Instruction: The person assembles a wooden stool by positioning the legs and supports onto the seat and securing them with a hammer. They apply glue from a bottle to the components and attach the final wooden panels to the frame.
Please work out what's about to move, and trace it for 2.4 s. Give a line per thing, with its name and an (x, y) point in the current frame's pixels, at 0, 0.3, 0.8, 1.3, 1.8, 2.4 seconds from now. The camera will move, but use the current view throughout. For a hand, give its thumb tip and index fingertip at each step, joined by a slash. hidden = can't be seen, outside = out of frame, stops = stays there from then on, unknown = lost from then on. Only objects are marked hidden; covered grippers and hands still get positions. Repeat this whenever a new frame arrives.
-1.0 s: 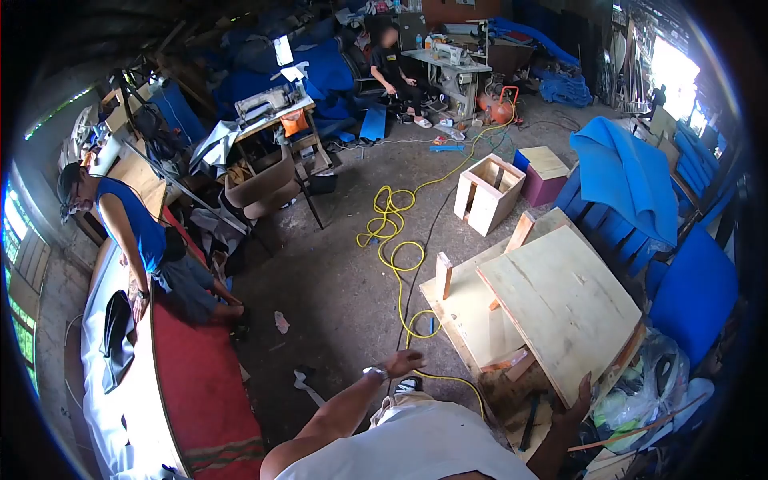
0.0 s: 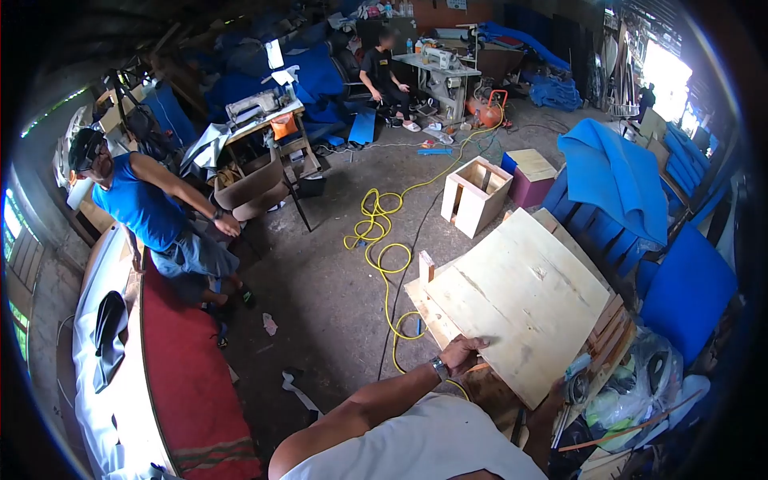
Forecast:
square plywood panel: (520, 300) (544, 322) (532, 296) (510, 282) (508, 286) (507, 289)
left hand: (485, 343)/(494, 338) (511, 366)/(516, 360) (485, 326)/(492, 315) (470, 299)/(478, 297) (469, 303)/(473, 304) (463, 303)/(468, 303)
right hand: (561, 382)/(548, 369) (562, 403)/(554, 397) (554, 394)/(557, 387) (488, 457)/(483, 460) (476, 463)/(470, 467) (548, 370)/(547, 364)

